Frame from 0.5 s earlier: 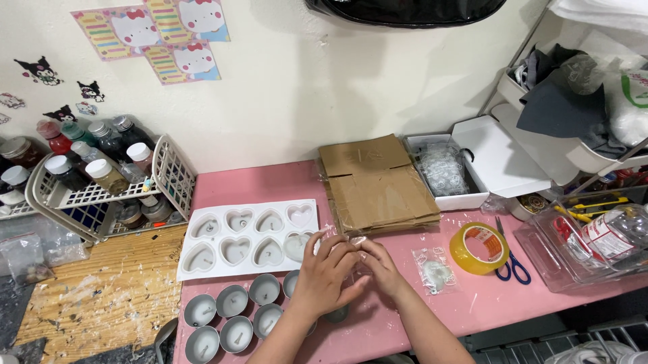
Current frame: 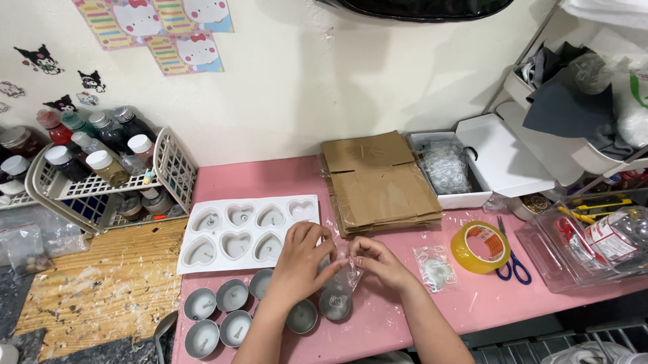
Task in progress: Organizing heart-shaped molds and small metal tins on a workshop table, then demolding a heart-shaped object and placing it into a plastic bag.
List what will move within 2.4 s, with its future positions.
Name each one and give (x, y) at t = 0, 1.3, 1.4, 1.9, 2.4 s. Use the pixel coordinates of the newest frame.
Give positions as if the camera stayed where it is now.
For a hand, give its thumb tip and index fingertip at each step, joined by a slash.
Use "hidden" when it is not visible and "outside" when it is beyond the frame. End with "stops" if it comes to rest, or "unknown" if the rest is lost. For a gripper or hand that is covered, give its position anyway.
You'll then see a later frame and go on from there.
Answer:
small clear plastic bag: (342, 275) (341, 295) (340, 293) (338, 289) (312, 250)
left hand: (343, 264)/(329, 255) (351, 281)/(345, 273) (349, 279)/(344, 270) (343, 277)/(338, 269) (293, 230)/(292, 224)
right hand: (353, 262)/(354, 259) (348, 263)/(341, 241) (347, 254)/(344, 240) (346, 246)/(341, 248) (321, 247)/(314, 222)

